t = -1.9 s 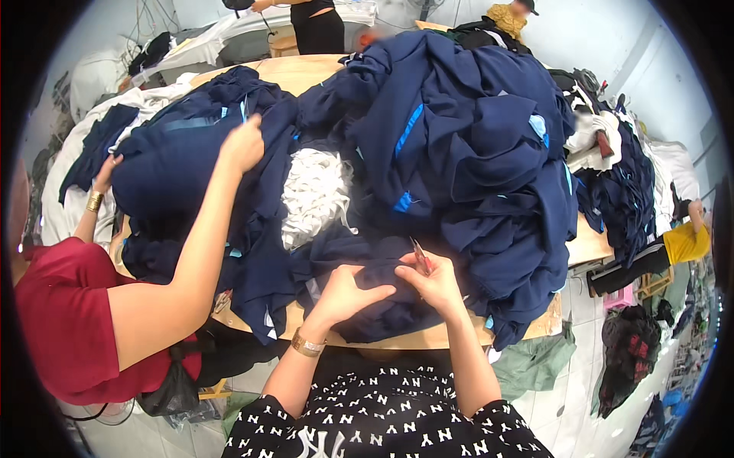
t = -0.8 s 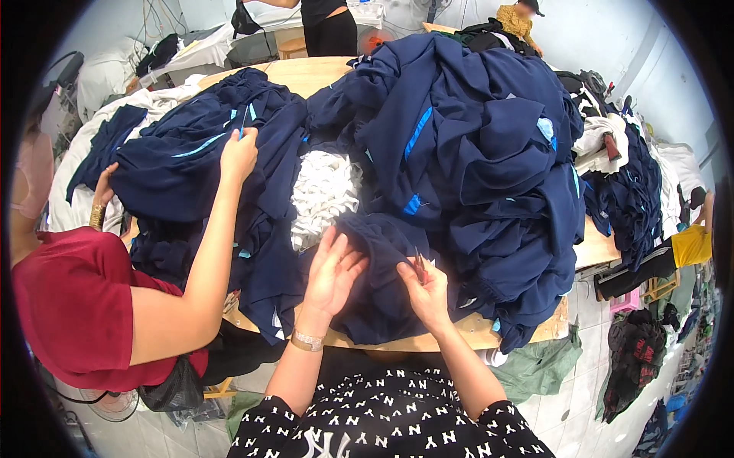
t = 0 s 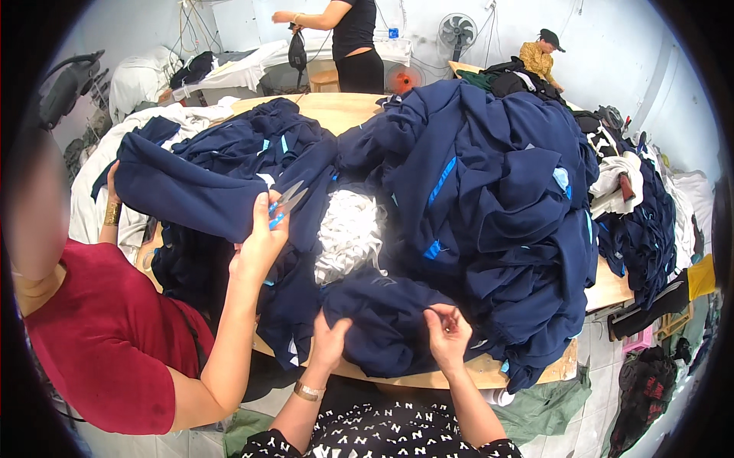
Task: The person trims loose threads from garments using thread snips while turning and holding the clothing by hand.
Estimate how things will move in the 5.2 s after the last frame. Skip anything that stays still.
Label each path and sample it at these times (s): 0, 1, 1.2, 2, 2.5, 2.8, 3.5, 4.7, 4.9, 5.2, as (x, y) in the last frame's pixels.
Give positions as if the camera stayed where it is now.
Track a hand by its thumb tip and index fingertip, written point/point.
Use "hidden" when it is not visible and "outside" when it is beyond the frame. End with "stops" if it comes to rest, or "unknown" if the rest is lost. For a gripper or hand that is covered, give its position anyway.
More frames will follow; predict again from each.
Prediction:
navy garment with blue stripe: (385, 323) (378, 325) (378, 329) (400, 325) (391, 324) (398, 317) (377, 325) (356, 329) (358, 331) (368, 326)
red thread snips: (448, 324) (438, 313) (412, 316) (464, 343) (473, 329) (406, 338) (472, 342) (400, 321) (399, 318) (512, 314)
left hand: (347, 318)/(343, 303) (339, 325)/(351, 303) (355, 339)/(361, 319) (382, 348)/(371, 322) (362, 321)/(350, 303) (373, 328)/(345, 286) (312, 319)/(307, 316) (339, 339)/(343, 318) (339, 340)/(343, 321) (315, 312)/(315, 302)
right hand: (424, 314)/(429, 311) (413, 313)/(425, 285) (393, 316)/(399, 294) (442, 335)/(454, 321) (440, 323)/(449, 318) (386, 330)/(391, 325) (457, 336)/(454, 330) (374, 318)/(377, 304) (379, 310)/(380, 310) (492, 303)/(486, 313)

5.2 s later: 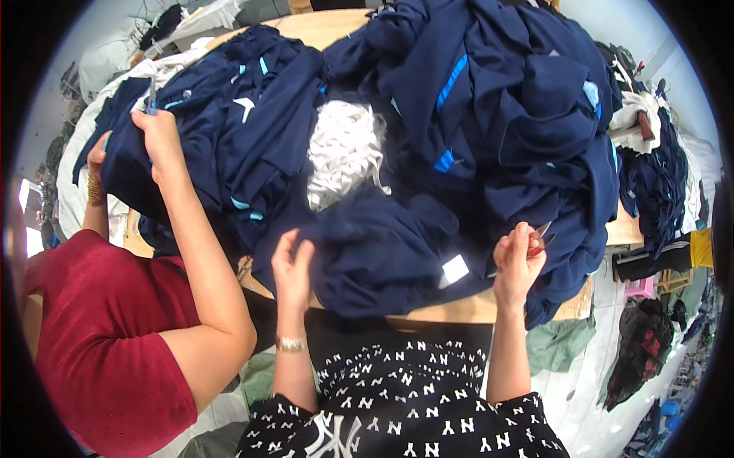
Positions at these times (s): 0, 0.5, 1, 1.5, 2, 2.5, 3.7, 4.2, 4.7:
navy garment with blue stripe: (373, 254) (374, 257) (376, 257) (382, 254) (363, 245) (362, 257) (374, 260) (432, 245) (460, 241)
red thread snips: (537, 242) (436, 315) (530, 300) (464, 262) (353, 274) (439, 235) (422, 284) (620, 243) (625, 247)
left hand: (312, 244)/(310, 232) (301, 244)/(319, 243) (298, 259)/(330, 250) (322, 276)/(318, 253) (278, 254)/(285, 237) (294, 276)/(293, 248) (332, 269)/(316, 261) (337, 252)/(316, 251) (399, 269)/(394, 237)
right hand: (514, 227)/(507, 238) (406, 313)/(419, 291) (512, 285)/(510, 291) (437, 256)/(445, 248) (339, 276)/(345, 266) (416, 231)/(418, 226) (406, 312)/(417, 291) (603, 207)/(606, 226) (589, 206)/(605, 226)

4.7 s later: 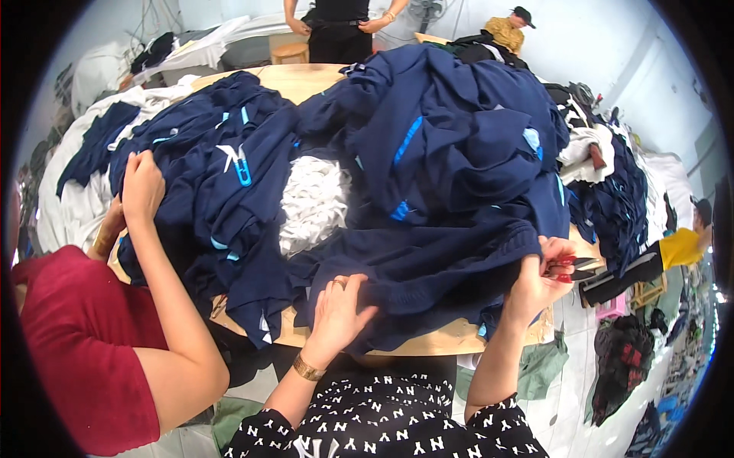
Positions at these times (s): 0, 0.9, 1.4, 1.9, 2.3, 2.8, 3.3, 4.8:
navy garment with blue stripe: (419, 281) (397, 296) (401, 304) (380, 299) (371, 306) (370, 296) (367, 295) (374, 294)
red thread snips: (569, 269) (503, 265) (539, 270) (434, 249) (414, 267) (428, 309) (439, 297) (449, 275)
left hand: (366, 309)/(360, 280) (358, 267)/(346, 243) (421, 283)/(414, 284) (401, 267)/(394, 284) (386, 298)/(380, 264) (393, 306)/(402, 283) (405, 308)/(403, 298) (358, 222)/(358, 227)
right hand: (533, 240)/(548, 254) (490, 272)/(488, 265) (505, 260)/(503, 254) (421, 253)/(423, 256) (398, 265)/(393, 261) (407, 293)/(411, 289) (415, 294)/(416, 292) (450, 285)/(444, 297)

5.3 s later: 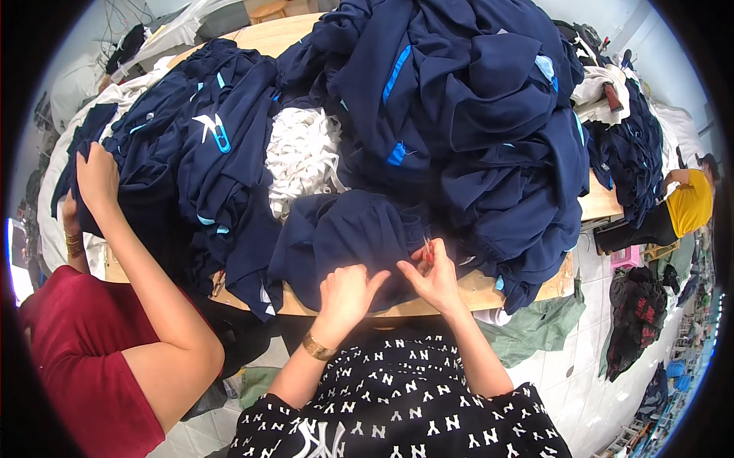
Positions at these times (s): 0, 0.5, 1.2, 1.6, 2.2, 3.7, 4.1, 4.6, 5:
navy garment with blue stripe: (350, 246) (361, 244) (340, 217) (336, 228) (352, 244) (354, 236) (353, 243) (357, 239) (358, 232)
red thread snips: (428, 248) (425, 267) (415, 240) (505, 244) (422, 281) (430, 286) (432, 307) (422, 306) (435, 294)
left hand: (385, 268)/(359, 282) (357, 242)/(368, 260) (316, 236)/(291, 243) (212, 223)/(225, 237) (307, 278)/(296, 290) (270, 227)/(288, 224) (353, 273)/(354, 271) (326, 273)/(353, 272) (339, 266)/(360, 269)
right hand: (401, 264)/(424, 257) (401, 270)/(419, 254) (388, 252)/(414, 241) (457, 226)/(475, 239) (401, 275)/(418, 274) (409, 270)/(421, 274) (418, 291)/(430, 298) (410, 297)/(419, 299) (411, 291)/(428, 281)

